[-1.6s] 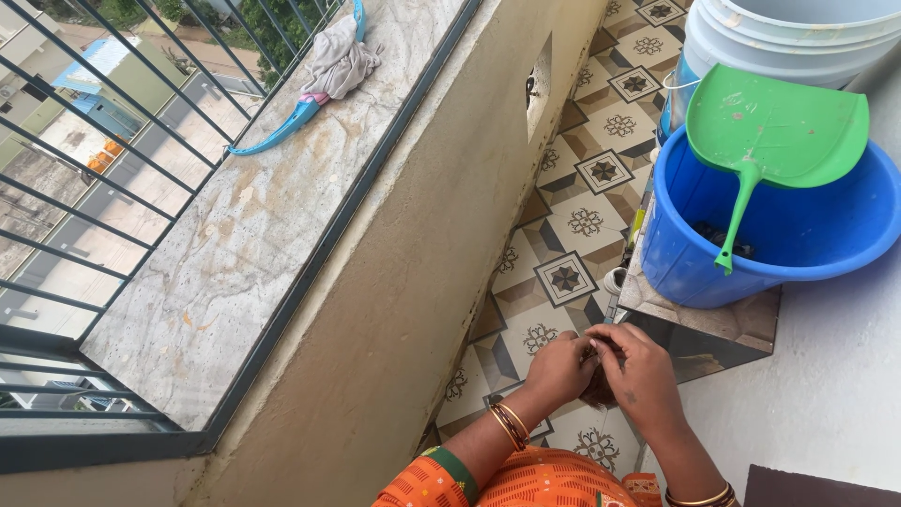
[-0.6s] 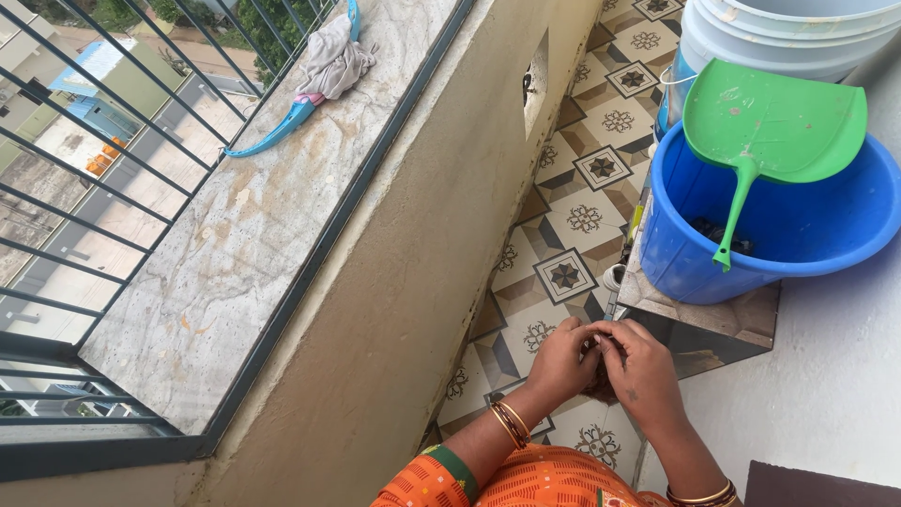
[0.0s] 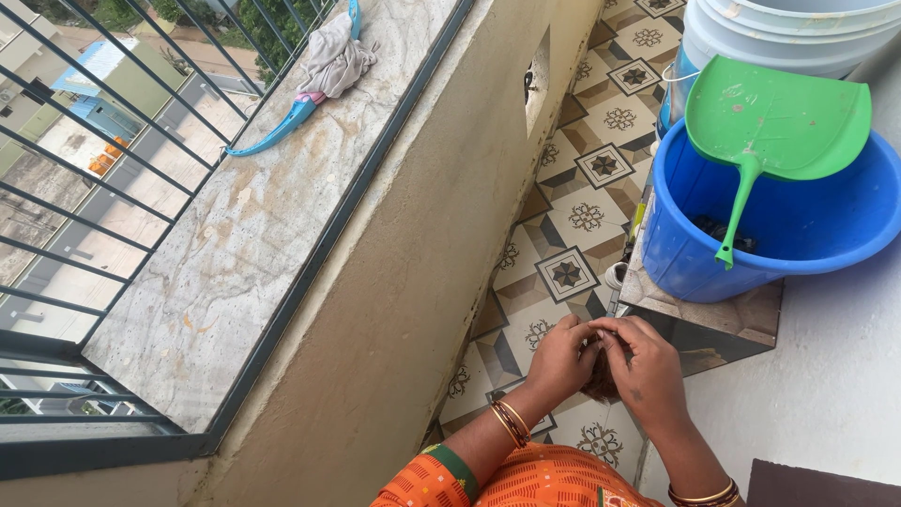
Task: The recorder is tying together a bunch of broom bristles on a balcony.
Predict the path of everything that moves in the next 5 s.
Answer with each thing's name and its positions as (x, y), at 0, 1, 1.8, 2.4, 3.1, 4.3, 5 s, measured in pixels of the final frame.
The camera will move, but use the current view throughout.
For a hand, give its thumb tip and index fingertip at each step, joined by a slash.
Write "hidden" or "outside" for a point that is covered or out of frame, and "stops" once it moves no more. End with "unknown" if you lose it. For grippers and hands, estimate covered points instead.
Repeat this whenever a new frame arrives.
right hand: (606, 333)/(596, 321) (602, 328)/(595, 315) (589, 348)/(588, 329) (605, 336)/(603, 325) (606, 340)/(601, 326) (607, 336)/(603, 322) (615, 329)/(617, 314)

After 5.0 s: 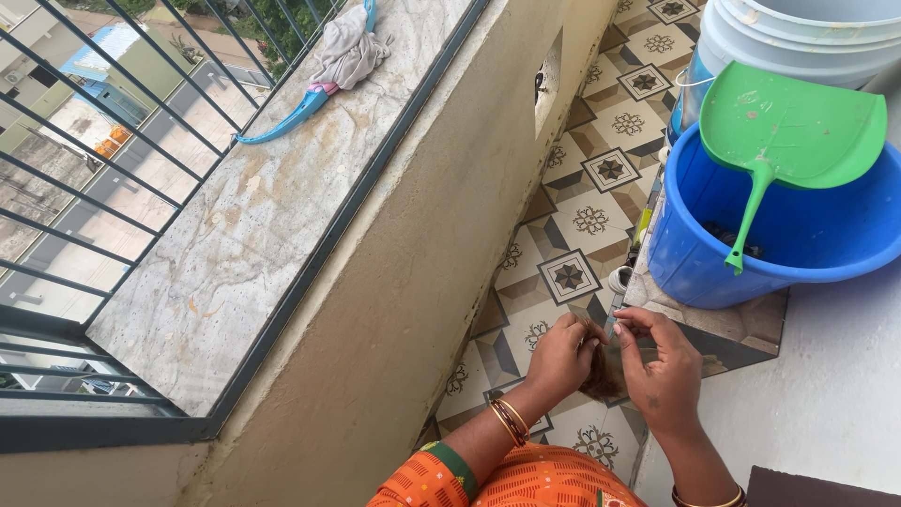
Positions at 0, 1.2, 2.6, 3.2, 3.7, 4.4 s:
right hand: (618, 327)/(621, 312) (609, 330)/(607, 315) (596, 340)/(589, 327) (599, 334)/(596, 322) (600, 334)/(602, 323) (605, 328)/(605, 317)

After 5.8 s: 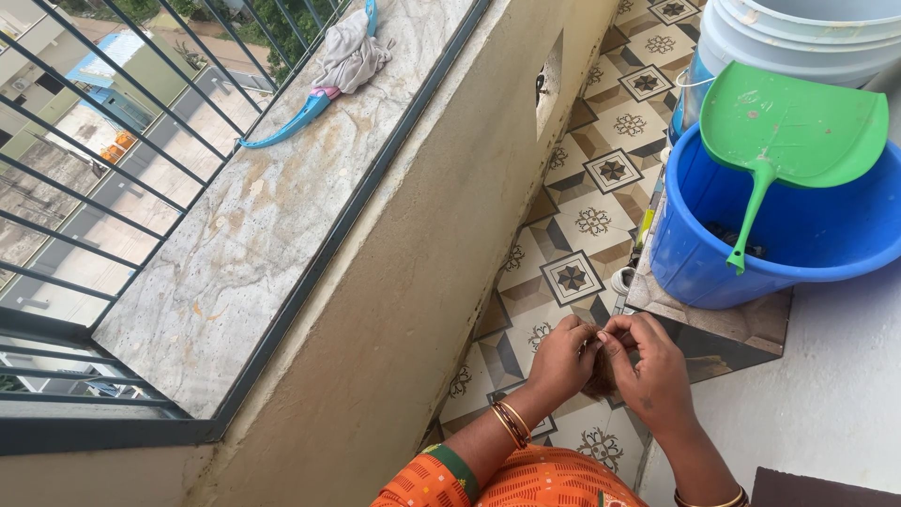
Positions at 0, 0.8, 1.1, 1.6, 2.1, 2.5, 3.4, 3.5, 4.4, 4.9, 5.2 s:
right hand: (603, 335)/(608, 328) (597, 340)/(593, 329) (601, 337)/(596, 325) (591, 344)/(589, 321) (597, 343)/(596, 321) (597, 347)/(598, 336) (604, 338)/(598, 329) (606, 337)/(600, 327) (614, 330)/(602, 316) (623, 327)/(610, 315) (615, 331)/(604, 320)

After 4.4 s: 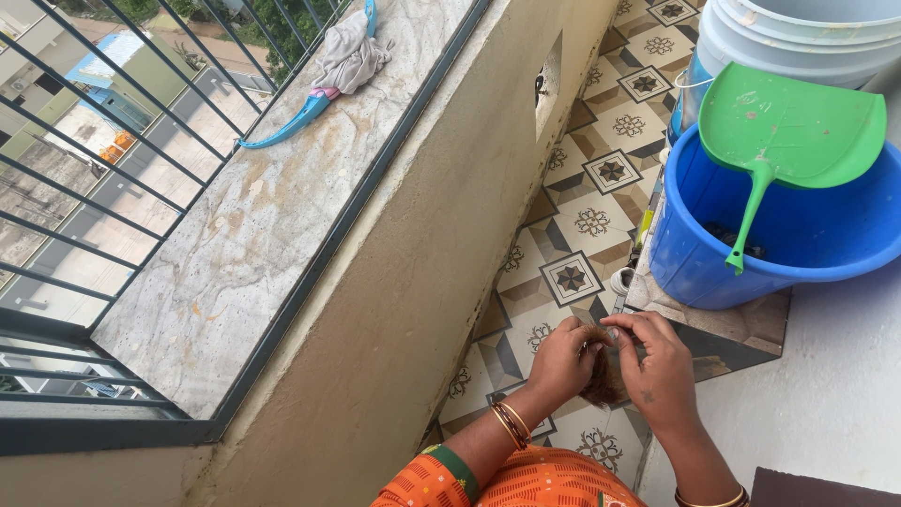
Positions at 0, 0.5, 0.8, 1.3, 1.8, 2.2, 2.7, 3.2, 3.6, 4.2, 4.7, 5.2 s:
right hand: (619, 331)/(607, 317) (628, 328)/(615, 316) (620, 332)/(609, 321) (603, 339)/(597, 317) (603, 341)/(598, 330) (611, 337)/(601, 320) (612, 333)/(608, 314) (604, 341)/(600, 319) (602, 349)/(597, 331) (598, 350)/(592, 322) (616, 345)/(612, 335) (608, 352)/(603, 342)

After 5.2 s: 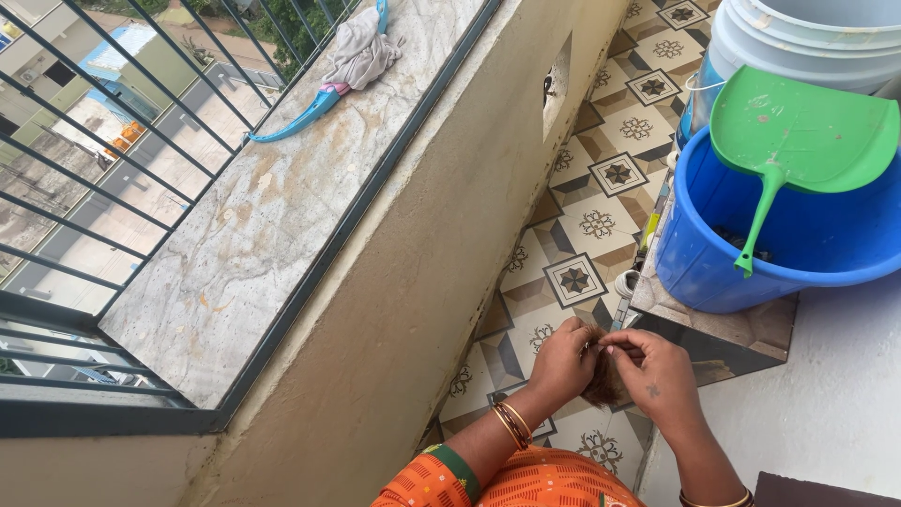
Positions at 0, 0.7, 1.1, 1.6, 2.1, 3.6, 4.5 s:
right hand: (611, 349)/(606, 339) (604, 342)/(599, 327) (608, 334)/(606, 324) (601, 345)/(596, 322) (604, 344)/(604, 330) (600, 343)/(597, 330) (613, 332)/(606, 319)

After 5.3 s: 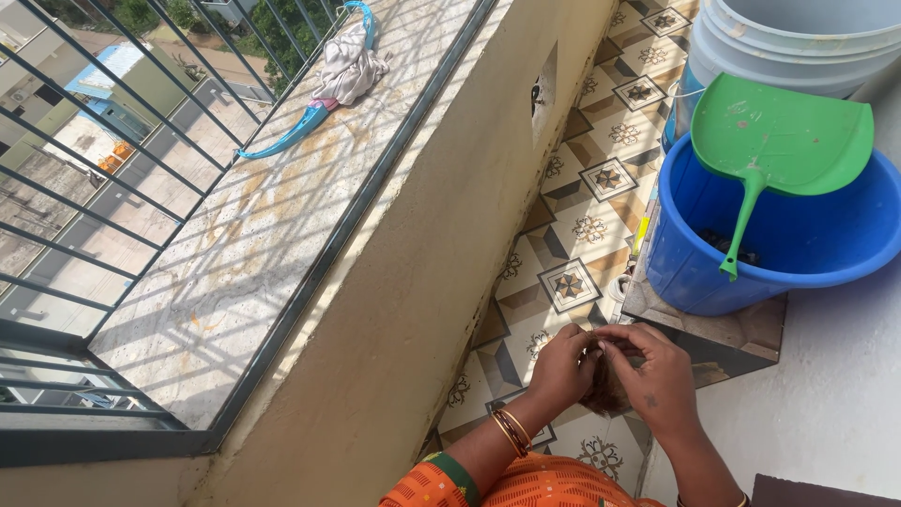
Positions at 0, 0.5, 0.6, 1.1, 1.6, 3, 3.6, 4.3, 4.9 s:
right hand: (604, 345)/(601, 330) (598, 352)/(593, 331) (599, 351)/(594, 333) (602, 348)/(597, 333) (603, 350)/(600, 334) (614, 343)/(609, 324) (621, 344)/(615, 330) (620, 339)/(618, 327) (601, 342)/(603, 309)

